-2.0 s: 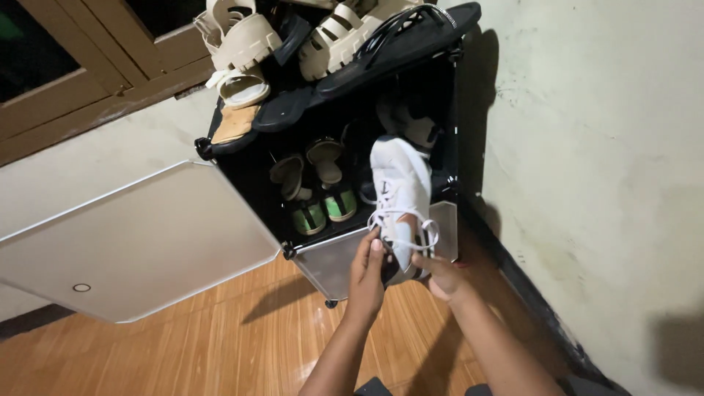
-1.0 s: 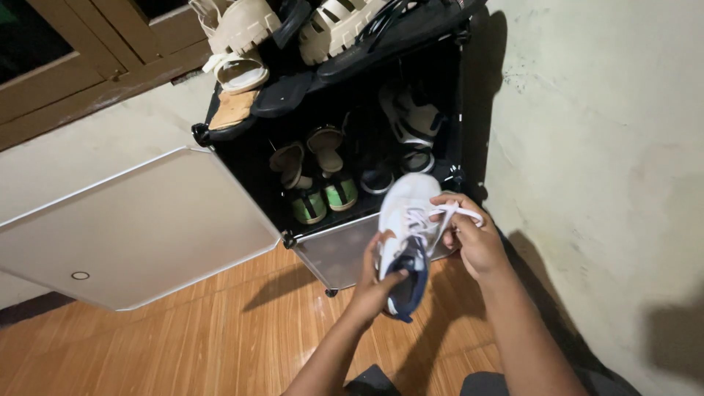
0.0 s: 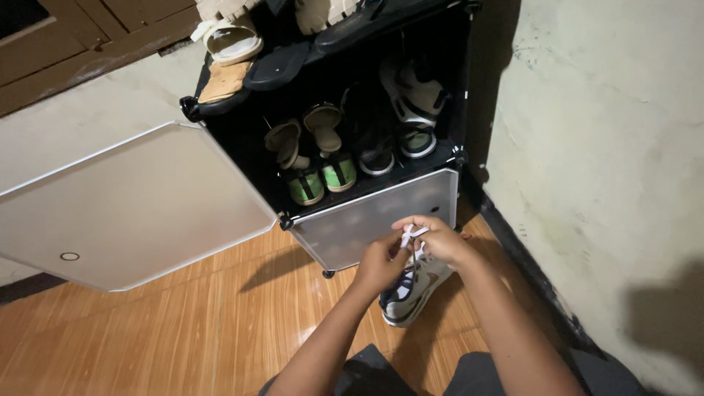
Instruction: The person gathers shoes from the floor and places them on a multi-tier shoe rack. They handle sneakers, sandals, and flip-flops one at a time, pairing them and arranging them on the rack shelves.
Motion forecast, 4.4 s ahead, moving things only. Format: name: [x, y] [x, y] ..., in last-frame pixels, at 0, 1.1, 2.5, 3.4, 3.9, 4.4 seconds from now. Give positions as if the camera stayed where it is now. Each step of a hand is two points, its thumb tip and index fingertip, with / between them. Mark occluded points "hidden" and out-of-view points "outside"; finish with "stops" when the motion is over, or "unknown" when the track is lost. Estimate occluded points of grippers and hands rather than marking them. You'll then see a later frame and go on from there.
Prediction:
white sneaker with navy collar: [414, 284] [422, 292] [434, 245] [323, 143] [291, 138] [283, 135]
left hand: [412, 248]/[410, 235] [367, 273]/[367, 277] [323, 233]/[320, 202] [326, 206]/[326, 210] [319, 208]/[324, 211] [319, 205]/[324, 209]
right hand: [405, 228]/[395, 226] [429, 259]/[418, 246] [454, 261]/[443, 234] [336, 163]/[336, 142] [284, 145]/[295, 136] [274, 161]/[289, 147]

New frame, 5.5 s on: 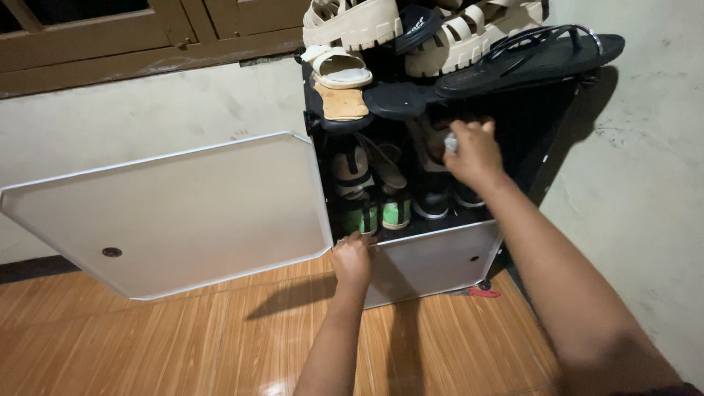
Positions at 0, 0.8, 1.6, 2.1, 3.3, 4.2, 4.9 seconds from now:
white sneaker with navy collar: [435, 141] [393, 160] [386, 161] [390, 161] [483, 203] [461, 205] [431, 267]
left hand: [372, 240]/[369, 244] [369, 241]/[368, 245] [373, 241]/[368, 242] [368, 239]/[369, 244] [378, 251]/[367, 237] [460, 251]/[441, 230] [403, 306]/[415, 293]
right hand: [447, 152]/[454, 139] [405, 180]/[401, 169] [390, 192]/[400, 184] [401, 177]/[399, 163] [488, 271]/[491, 246] [482, 289]/[502, 235] [462, 295]/[457, 260]

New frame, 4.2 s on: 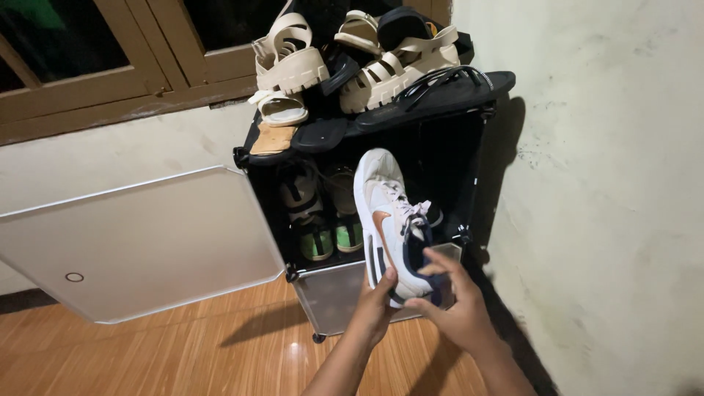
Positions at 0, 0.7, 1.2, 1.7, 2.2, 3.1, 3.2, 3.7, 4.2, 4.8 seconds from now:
white sneaker with navy collar: [393, 225] [375, 286] [385, 283] [406, 296] [426, 365] [401, 376] [401, 380] [395, 378] stops
left hand: [393, 269]/[386, 250] [353, 326]/[372, 314] [367, 324]/[379, 311] [382, 324]/[402, 314] [394, 372]/[393, 334] [377, 358]/[379, 355] [372, 357]/[375, 355] [355, 357]/[356, 353] [376, 372]/[383, 353] [376, 363]/[377, 358]
right hand: [408, 304]/[427, 252] [393, 311]/[391, 277] [447, 270]/[445, 260] [474, 268]/[465, 254] [414, 328]/[407, 328] [378, 360]/[376, 348] [378, 358]/[378, 347] [424, 321]/[429, 305] [399, 354]/[393, 356] [401, 354]/[394, 356]

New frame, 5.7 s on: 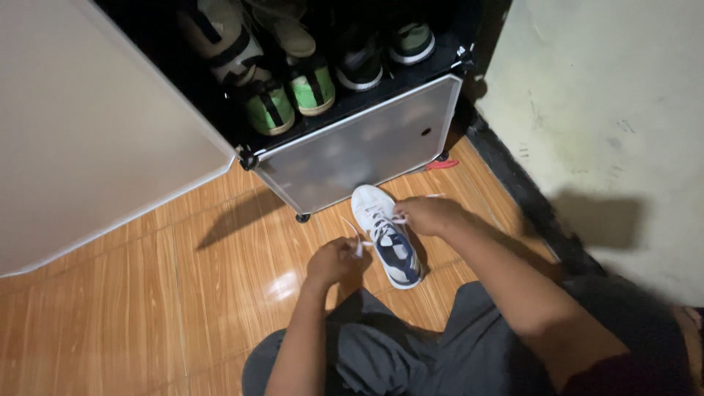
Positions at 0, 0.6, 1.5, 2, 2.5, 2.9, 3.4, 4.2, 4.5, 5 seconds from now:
left hand: [357, 249]/[359, 246] [380, 240]/[372, 240] [342, 221]/[347, 230] [362, 225]/[364, 219] [367, 229]/[367, 219] [362, 224]/[358, 218] [370, 225]/[360, 217] [366, 232]/[361, 224] [358, 243]/[357, 236] [357, 252]/[354, 248]
right hand: [413, 218]/[396, 214] [395, 220]/[395, 222] [399, 205]/[400, 214] [374, 220]/[366, 220] [371, 229]/[371, 208] [377, 234]/[366, 225] [374, 226]/[372, 216] [389, 210]/[390, 199] [395, 213]/[396, 201] [407, 211]/[404, 198]

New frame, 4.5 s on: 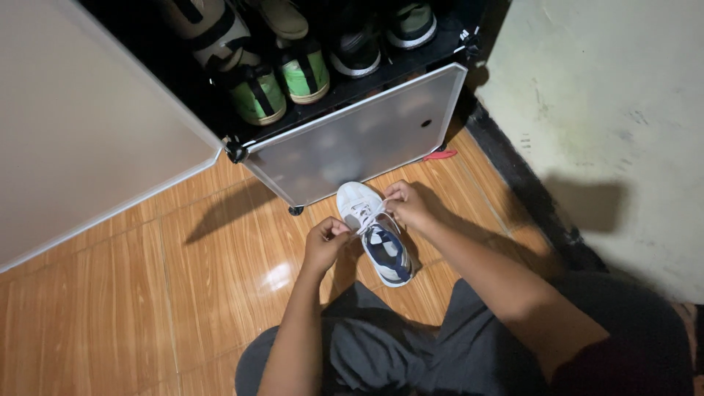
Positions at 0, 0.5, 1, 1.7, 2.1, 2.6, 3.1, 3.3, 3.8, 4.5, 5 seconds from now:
white sneaker with navy collar: [374, 234] [374, 234] [376, 233] [373, 235] [369, 235] [385, 232] [375, 80] outside outside outside outside
black flip-flop with silver strap: hidden hidden hidden hidden hidden hidden hidden hidden hidden outside [447, 42]
left hand: [349, 236]/[349, 228] [348, 245]/[346, 241] [352, 240]/[351, 233] [345, 243]/[343, 235] [344, 239]/[338, 224] [338, 269]/[317, 233] [336, 271]/[312, 233] [322, 264]/[315, 231] [332, 280]/[311, 233] [352, 241]/[340, 216] [341, 93]/[375, 67]
right hand: [387, 205]/[388, 192] [399, 203]/[397, 190] [397, 204]/[394, 190] [400, 203]/[400, 188] [375, 289]/[381, 272] [413, 262]/[394, 229] [423, 176]/[419, 105] [304, 49]/outside [304, 43]/outside outside [484, 79]/[459, 80]

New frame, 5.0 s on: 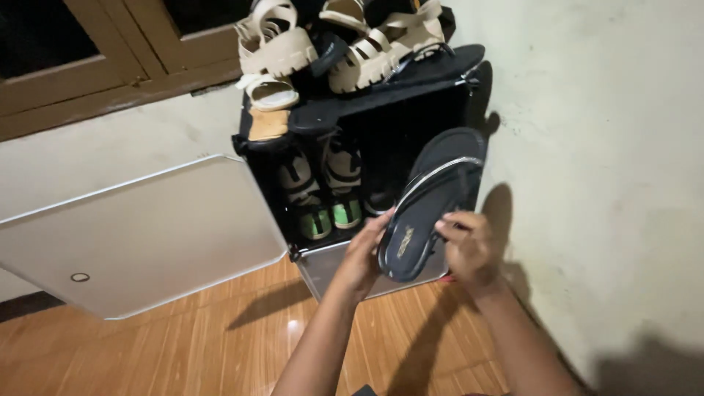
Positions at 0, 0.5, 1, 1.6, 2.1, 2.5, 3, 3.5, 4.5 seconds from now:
black flip-flop with silver strap: [433, 204] [445, 211] [403, 304] [379, 344] [383, 341] [384, 343] [383, 346] [396, 342] [430, 304]
left hand: [374, 224]/[395, 211] [427, 254]/[411, 228] [379, 316]/[382, 306] [363, 348]/[368, 345] [364, 344]/[372, 337] [367, 349]/[370, 339] [366, 363]/[368, 346] [374, 350]/[380, 347] [394, 316]/[396, 318]
right hand: [454, 224]/[438, 223] [471, 229]/[480, 194] [434, 279]/[443, 268] [482, 63]/[490, 46] [462, 52]/[471, 45] [455, 49]/[465, 49] [456, 66]/[466, 53] [457, 242]/[456, 234] [455, 270]/[457, 273]

